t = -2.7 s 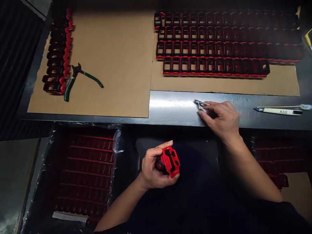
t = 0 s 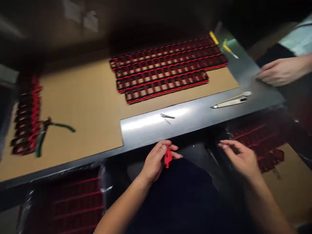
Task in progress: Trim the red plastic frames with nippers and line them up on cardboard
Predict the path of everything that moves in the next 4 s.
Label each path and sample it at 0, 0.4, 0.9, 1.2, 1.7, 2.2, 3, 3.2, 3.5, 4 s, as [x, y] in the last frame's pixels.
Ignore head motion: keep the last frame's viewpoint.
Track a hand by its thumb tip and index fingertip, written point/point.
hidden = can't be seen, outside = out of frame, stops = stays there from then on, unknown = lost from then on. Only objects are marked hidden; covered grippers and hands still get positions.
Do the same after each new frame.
red and black plastic frame: [168, 157] [158, 165] [162, 169] [160, 169] [161, 164] [163, 168] [162, 168] [163, 168] [163, 166] [165, 167]
left hand: [166, 144]/[169, 144] [150, 162]/[158, 149] [165, 180]/[159, 150] [163, 176]/[155, 150] [165, 183]/[151, 151] [171, 182]/[156, 152] [164, 175]/[156, 155] [163, 178]/[153, 155] [161, 179]/[156, 162] [171, 183]/[164, 154]
right hand: [222, 147]/[220, 143] [157, 181]/[159, 168] [168, 182]/[162, 173] [167, 168]/[164, 177] [163, 178]/[168, 183] [166, 177]/[165, 184] [163, 176]/[163, 170] [166, 171]/[165, 166] [169, 167]/[166, 165] [166, 174]/[164, 176]

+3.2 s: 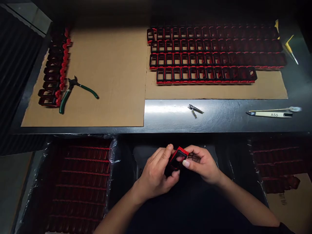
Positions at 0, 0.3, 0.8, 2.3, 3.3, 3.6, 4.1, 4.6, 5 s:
small metal nail clipper: [195, 110] [195, 110] [195, 110] [194, 172] [192, 172] [191, 175] [190, 146] [197, 112] [197, 113]
red and black plastic frame: [178, 159] [179, 157] [180, 158] [182, 166] [180, 168] [180, 168] [168, 163] [166, 165] [170, 169]
left hand: [175, 168]/[175, 143] [174, 168]/[174, 151] [182, 175]/[179, 145] [183, 177]/[182, 147] [184, 184]/[181, 150] [185, 188]/[179, 150] [177, 180]/[165, 151] [176, 182]/[160, 156] [177, 177]/[168, 166]
right hand: [182, 163]/[180, 157] [186, 160]/[180, 157] [182, 166]/[180, 166] [196, 176]/[193, 175] [194, 181]/[188, 179] [194, 182]/[188, 182] [197, 153]/[195, 155] [198, 118]/[201, 116] [172, 169]/[168, 171]

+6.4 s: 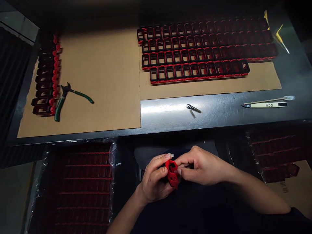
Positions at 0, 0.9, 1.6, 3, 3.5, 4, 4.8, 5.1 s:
red and black plastic frame: [172, 174] [170, 162] [170, 159] hidden hidden hidden hidden hidden
red and black plastic frame: [245, 67] [245, 67] [245, 67] [245, 67] [239, 70] [193, 138] [175, 158] [175, 156]
red and black plastic frame: [237, 68] [237, 68] [237, 68] [237, 68] [237, 68] [200, 133] [165, 169] [165, 169]
left hand: [177, 177]/[168, 168] [178, 185]/[165, 154] [180, 174]/[163, 144] unknown
right hand: [179, 171]/[181, 181] [180, 168]/[172, 165] [179, 171]/[171, 161] [168, 153]/[168, 150] [230, 81]/[230, 73] [193, 143]/[192, 141] [172, 150]/[164, 145] [180, 145]/[174, 141]

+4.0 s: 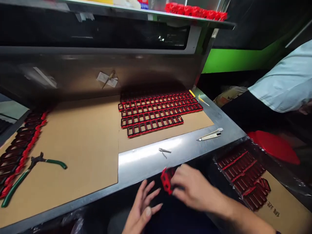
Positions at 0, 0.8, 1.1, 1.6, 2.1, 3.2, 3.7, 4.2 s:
red and black plastic frame: [167, 180] [152, 209] [153, 207] [155, 210] [157, 204] [152, 208] stops
red and black plastic frame: [172, 174] [144, 228] [144, 227] [148, 227] [145, 225] [141, 221] [143, 221] [139, 220]
left hand: [148, 201]/[149, 180] [167, 231]/[164, 222] [162, 228]/[162, 228] [165, 231]/[165, 229] [163, 227]/[166, 208] [165, 228]/[153, 210] [164, 230]/[147, 194] [168, 228]/[141, 195]
right hand: [176, 186]/[173, 184] [155, 202]/[145, 199] [162, 193]/[155, 190] [167, 220]/[157, 217] [164, 216]/[161, 215] [167, 200]/[162, 201] [163, 212]/[165, 217] [168, 202]/[162, 209]

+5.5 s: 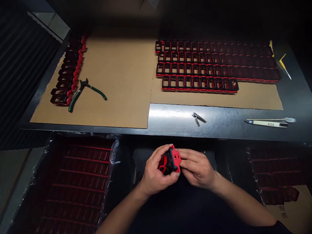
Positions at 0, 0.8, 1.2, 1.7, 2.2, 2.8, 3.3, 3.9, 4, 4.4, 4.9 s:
small metal nail clipper: [198, 118] [195, 172] [193, 173] [192, 173] [191, 176] [195, 133] [192, 119] stops
red and black plastic frame: [175, 159] [183, 168] [181, 169] [181, 169] [180, 170] [167, 167] [168, 170] [173, 175] [172, 174] [171, 170] [170, 166]
red and black plastic frame: [164, 164] [170, 170] [169, 171] [169, 171] [167, 172] [158, 171] [159, 173] [163, 178] [163, 177] [162, 172] [161, 170]
left hand: [175, 170]/[171, 146] [184, 183]/[181, 153] [182, 184]/[177, 154] [181, 182]/[178, 154] [180, 181]/[177, 156] [175, 184]/[166, 152] [176, 184]/[164, 155] [177, 181]/[171, 165] [178, 183]/[170, 163] [177, 189]/[165, 152] [177, 186]/[166, 150]
right hand: [186, 161]/[177, 162] [192, 183]/[191, 181] [190, 184]/[189, 181] [190, 183]/[189, 180] [188, 185]/[186, 182] [194, 140]/[197, 141] [189, 151]/[185, 148] [173, 171]/[169, 172] [174, 168]/[171, 174] [179, 163]/[169, 171] [179, 170]/[172, 170]

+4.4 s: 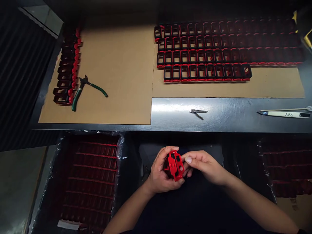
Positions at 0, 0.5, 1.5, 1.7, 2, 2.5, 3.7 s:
red and black plastic frame: [176, 165] [175, 161] [183, 155] [185, 153] [185, 153] [182, 154] [187, 152]
red and black plastic frame: [167, 168] [167, 166] [172, 163] [171, 163] [171, 163] [168, 159] [168, 157]
left hand: [183, 184]/[170, 148] [183, 180]/[170, 146] [184, 174]/[173, 143] [182, 172]/[173, 143] [181, 170]/[174, 145] [179, 162]/[174, 141] [177, 160]/[176, 147]
right hand: [185, 158]/[175, 165] [185, 165]/[178, 164] [188, 163]/[184, 153] [192, 154]/[184, 151] [193, 149]/[185, 152] [190, 154]/[181, 154] [191, 158]/[191, 147]

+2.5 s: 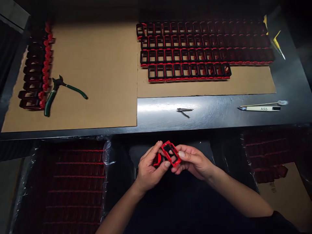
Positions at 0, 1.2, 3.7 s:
red and black plastic frame: [171, 153] [176, 151] [285, 168]
red and black plastic frame: [157, 160] [157, 159] [168, 149]
left hand: [168, 162]/[163, 141] [167, 160]/[166, 148] [177, 141]/[174, 137]
right hand: [178, 153]/[171, 153] [180, 157]/[179, 146] [288, 158]/[281, 159]

